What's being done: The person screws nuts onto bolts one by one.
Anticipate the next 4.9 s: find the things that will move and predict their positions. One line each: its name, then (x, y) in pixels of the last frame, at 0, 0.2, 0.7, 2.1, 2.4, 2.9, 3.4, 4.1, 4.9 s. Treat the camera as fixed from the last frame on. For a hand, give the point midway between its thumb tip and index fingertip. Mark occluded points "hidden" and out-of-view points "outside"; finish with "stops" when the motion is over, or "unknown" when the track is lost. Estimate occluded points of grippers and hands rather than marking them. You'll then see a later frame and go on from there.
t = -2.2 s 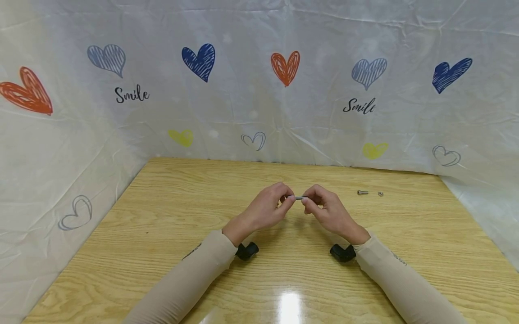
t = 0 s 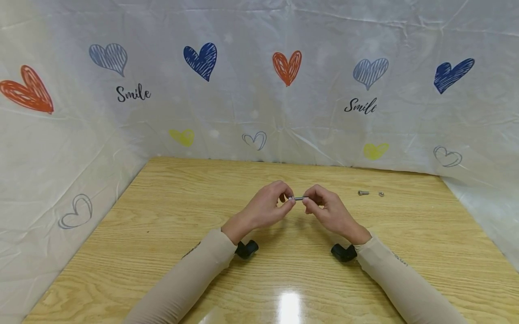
long silver bolt: (298, 198) (298, 199) (295, 199) (287, 183) (285, 183) (284, 187) stops
silver hex nut: (292, 198) (292, 199) (291, 199) (282, 185) (281, 184) (280, 187) (280, 188) (280, 189) hidden
left hand: (277, 200) (277, 200) (275, 200) (267, 185) (266, 184) (264, 187) (264, 188) (264, 188) (267, 185)
right hand: (287, 199) (287, 199) (285, 199) (276, 184) (275, 184) (272, 187) (273, 188) (273, 186) (281, 181)

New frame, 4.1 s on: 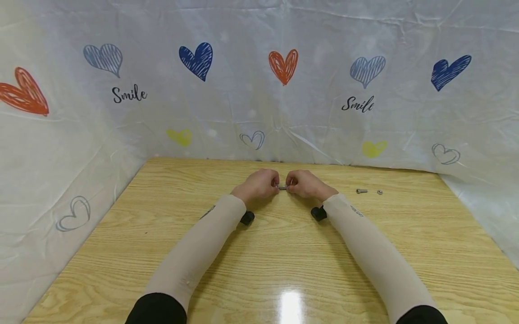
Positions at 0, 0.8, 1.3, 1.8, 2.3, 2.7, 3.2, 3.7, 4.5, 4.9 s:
left hand: (262, 187) (266, 184) (274, 186) (287, 189) (300, 192) (309, 195) (317, 196) (323, 197) (333, 196) (338, 195)
right hand: (271, 186) (280, 180) (289, 183) (302, 186) (314, 189) (324, 192) (335, 194) (345, 195) (355, 193) (358, 192)

